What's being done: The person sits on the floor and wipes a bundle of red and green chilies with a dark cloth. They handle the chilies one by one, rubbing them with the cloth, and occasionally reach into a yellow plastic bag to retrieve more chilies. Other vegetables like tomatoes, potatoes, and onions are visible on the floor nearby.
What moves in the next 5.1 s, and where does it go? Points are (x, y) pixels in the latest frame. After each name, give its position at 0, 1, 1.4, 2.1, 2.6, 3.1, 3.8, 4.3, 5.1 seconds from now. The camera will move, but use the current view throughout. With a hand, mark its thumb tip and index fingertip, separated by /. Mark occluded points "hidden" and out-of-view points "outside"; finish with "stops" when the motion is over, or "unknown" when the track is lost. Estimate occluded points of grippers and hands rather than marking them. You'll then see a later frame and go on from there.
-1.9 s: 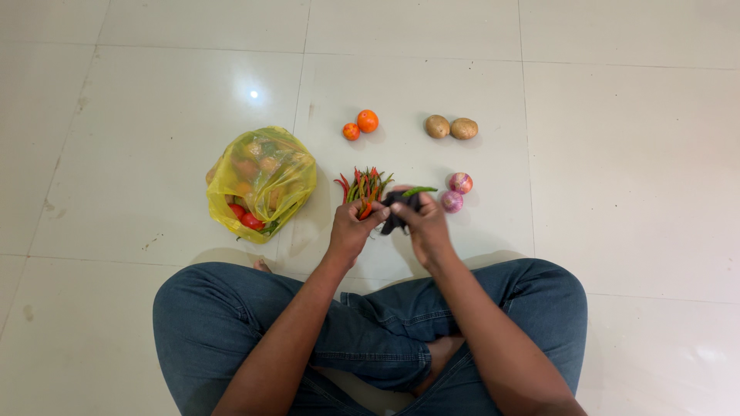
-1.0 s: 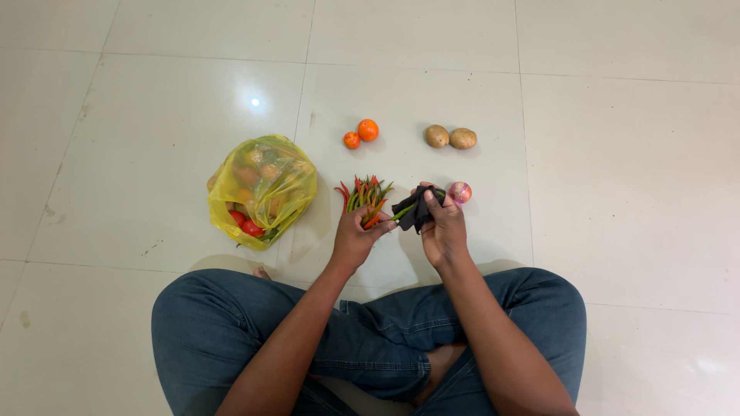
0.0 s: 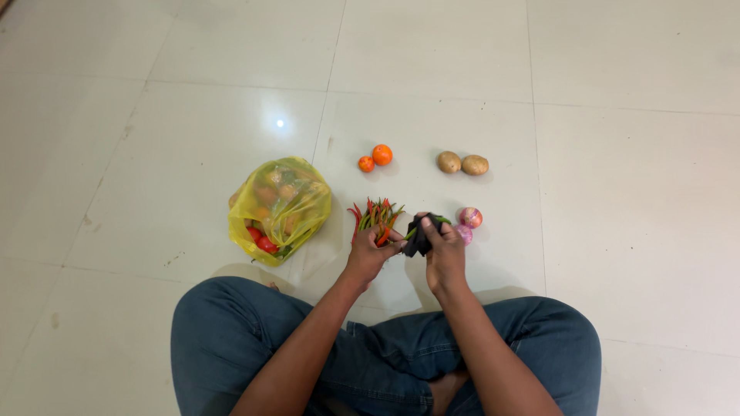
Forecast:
dark cloth: (419, 233) (422, 229) (428, 224) (422, 230) (429, 225) (434, 230) (419, 228) (423, 230) (408, 233)
green chili: (422, 226) (414, 231) (417, 229) (412, 234) (410, 224) (365, 217) hidden hidden hidden
red-orange chili: (384, 235) (379, 234) (382, 237) (385, 247) (376, 240) (354, 222) (362, 220) (373, 209) (398, 229)
long yellow-orange chili: hidden hidden hidden hidden hidden hidden (356, 216) (366, 207) (384, 212)
left hand: (405, 246)/(401, 243) (400, 245)/(392, 240) (399, 247)/(393, 245) (402, 253)/(395, 241) (389, 240)/(386, 228) (362, 230)/(356, 231) (364, 228)/(369, 225) (365, 221)/(372, 218) (386, 227)/(391, 229)
right hand: (426, 223)/(420, 218) (436, 216)/(424, 213) (439, 214)/(431, 208) (419, 219)/(421, 213) (441, 212)/(433, 207) (445, 215)/(435, 209) (431, 219)/(423, 206) (432, 217)/(422, 203) (402, 232)/(402, 220)

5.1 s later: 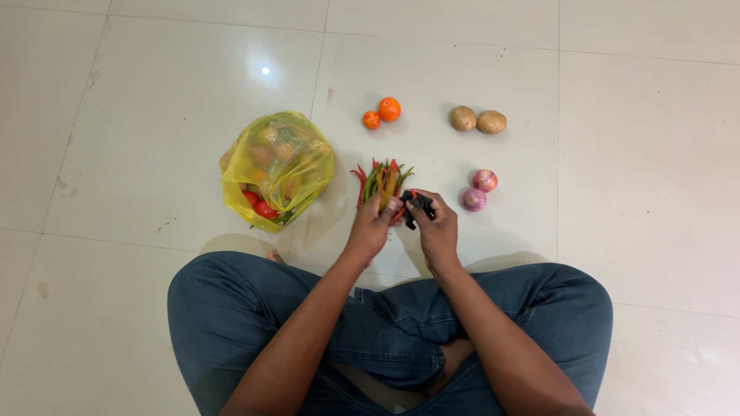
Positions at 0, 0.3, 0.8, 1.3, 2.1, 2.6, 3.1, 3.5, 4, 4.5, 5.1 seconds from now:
dark cloth: (417, 208) (417, 207) (425, 203) (431, 201) (418, 208) (435, 194) (417, 205) (421, 203) (406, 205) stops
red-orange chili: (406, 203) (407, 207) (417, 200) (428, 201) (427, 192) (405, 175) (404, 169) (414, 180) (419, 184) (430, 185) (422, 181)
long yellow-orange chili: (391, 185) (349, 172) (341, 173) (404, 197) (384, 196) (371, 187) (356, 194) (365, 200) (369, 199) (380, 206) (385, 203)
curved yellow-green chili: hidden (342, 178) (339, 186) hidden hidden hidden (343, 190) (351, 197) (356, 197) hidden hidden
left hand: (392, 201)/(398, 203) (360, 186)/(368, 188) (356, 184)/(364, 184) (409, 218)/(409, 213) (403, 214)/(398, 207) (393, 205)/(390, 201) (387, 199)/(384, 192) (393, 205)/(389, 199) (398, 205)/(396, 201) (401, 210)/(397, 205) (401, 209)/(399, 207)
right hand: (410, 206)/(411, 193) (416, 203)/(416, 193) (426, 194)/(426, 186) (432, 196)/(435, 181) (413, 206)/(409, 195) (463, 187)/(441, 176) (450, 197)/(420, 180) (438, 206)/(429, 182) (441, 202)/(404, 186) (412, 204)/(409, 195) (410, 204)/(406, 194)

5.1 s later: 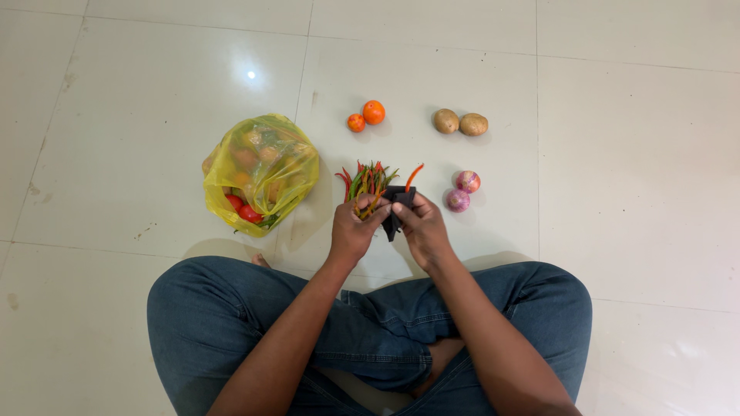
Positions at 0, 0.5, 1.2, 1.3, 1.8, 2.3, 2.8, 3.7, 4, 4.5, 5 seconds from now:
dark cloth: (395, 208) (417, 195) (398, 210) (392, 215) (405, 209) (437, 192) (432, 196) (411, 200) (406, 199) (411, 201) (395, 207)
red-orange chili: (410, 180) (415, 192) (414, 187) (413, 190) (414, 193) (359, 185) (364, 185) hidden hidden hidden hidden
long yellow-orange chili: (373, 202) (367, 198) (366, 195) (374, 199) (377, 200) hidden hidden (392, 172) (405, 182) (423, 185) (406, 175)
curved yellow-green chili: hidden hidden hidden hidden hidden (334, 183) hidden hidden hidden (377, 190) (367, 191)
left hand: (389, 208)/(387, 206) (386, 207)/(389, 207) (391, 212)/(387, 208) (389, 211)/(384, 207) (393, 215)/(392, 214) (357, 202)/(351, 200) (365, 199)/(352, 200) (380, 194)/(382, 188) (387, 200)/(384, 195) (392, 204)/(390, 207) (391, 204)/(388, 198)
right hand: (399, 203)/(395, 194) (426, 187)/(420, 181) (407, 197)/(400, 193) (397, 206)/(390, 199) (408, 197)/(401, 195) (453, 178)/(448, 177) (449, 179)/(444, 180) (421, 190)/(412, 179) (412, 193)/(405, 189) (418, 189)/(410, 189) (406, 200)/(395, 193)

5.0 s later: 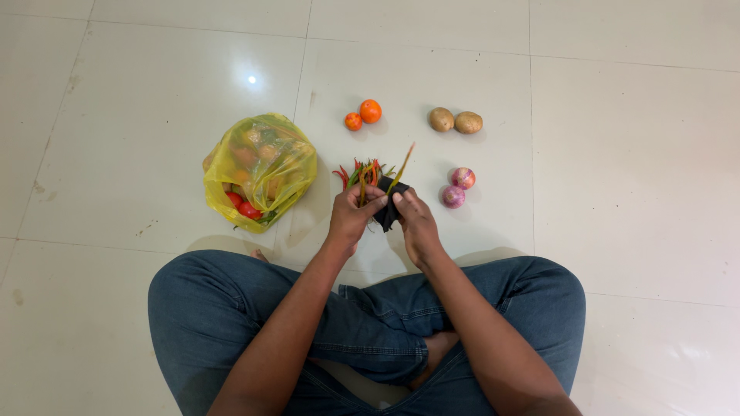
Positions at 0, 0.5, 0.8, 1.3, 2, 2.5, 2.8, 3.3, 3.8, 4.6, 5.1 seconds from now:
dark cloth: (390, 202) (396, 208) (424, 191) (401, 200) (398, 203) (419, 190) (398, 203) (397, 203) (418, 190) (409, 195) (401, 204)
long yellow-orange chili: (400, 171) (412, 182) (413, 190) (419, 178) (415, 174) (412, 186) (414, 175) (415, 182) (411, 187) (414, 187) (418, 183)
right hand: (400, 195)/(390, 189) (393, 198)/(391, 191) (432, 178)/(428, 174) (403, 189)/(397, 184) (398, 192)/(393, 189) (425, 178)/(420, 175) (398, 192)/(395, 188) (394, 197)/(390, 188) (427, 179)/(418, 174) (417, 184)/(410, 179) (400, 197)/(395, 190)

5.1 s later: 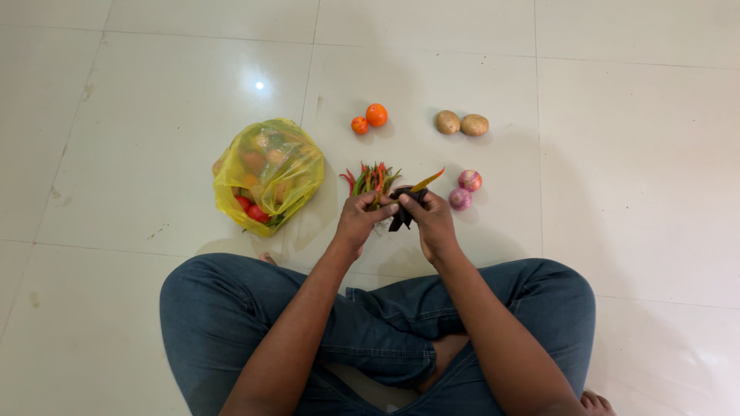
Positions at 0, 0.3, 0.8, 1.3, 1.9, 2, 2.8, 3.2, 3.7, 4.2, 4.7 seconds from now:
dark cloth: (405, 206) (427, 192) (431, 190) (408, 203) (425, 196) (423, 196) (398, 202) (401, 201) (403, 207) (397, 201) (405, 199)
long yellow-orange chili: (422, 184) (420, 189) (417, 192) (412, 192) (360, 186) (359, 189) hidden hidden hidden hidden hidden
curved yellow-green chili: hidden hidden hidden hidden hidden hidden (395, 180) (388, 181) (406, 185) (403, 183) (417, 183)
left hand: (395, 209)/(390, 206) (397, 207)/(396, 207) (394, 209)/(393, 208) (391, 209)/(387, 205) (361, 198)/(354, 200) (362, 197)/(353, 200) (389, 199)/(384, 189) (383, 195)/(380, 184) (394, 202)/(390, 192) (392, 198)/(385, 191) (395, 205)/(389, 199)
right hand: (404, 198)/(399, 191) (430, 180)/(424, 176) (442, 176)/(431, 171) (412, 190)/(406, 187) (440, 177)/(429, 176) (437, 178)/(424, 177) (403, 197)/(398, 191) (417, 193)/(403, 182) (409, 196)/(402, 184) (413, 199)/(403, 186) (417, 189)/(408, 184)

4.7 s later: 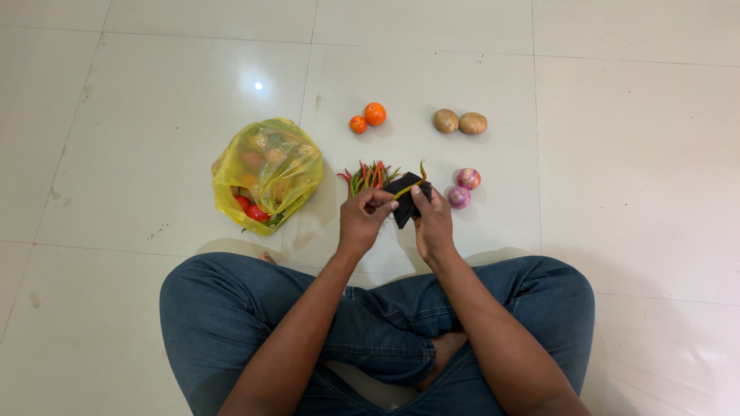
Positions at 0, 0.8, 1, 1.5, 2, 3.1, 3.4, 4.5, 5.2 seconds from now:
dark cloth: (406, 199) (402, 208) (417, 200) (411, 204) (410, 206) (438, 216) (441, 226) (368, 249) (384, 254)
curved yellow-green chili: (417, 183) (419, 185) (418, 186) (417, 178) (417, 188) (362, 194) hidden hidden hidden
left hand: (396, 205)/(390, 199) (392, 205)/(389, 203) (395, 206)/(392, 205) (395, 205)/(393, 204) (394, 207)/(393, 211) (365, 206)/(357, 202) (365, 210)/(358, 207) (366, 236)/(366, 229) (385, 245)/(384, 238)
right hand: (418, 189)/(409, 184) (400, 197)/(396, 191) (421, 185)/(418, 180) (411, 192)/(406, 187) (410, 195)/(406, 191) (444, 199)/(439, 197) (444, 207)/(439, 206) (604, 261)/(603, 246) (625, 281)/(616, 263)

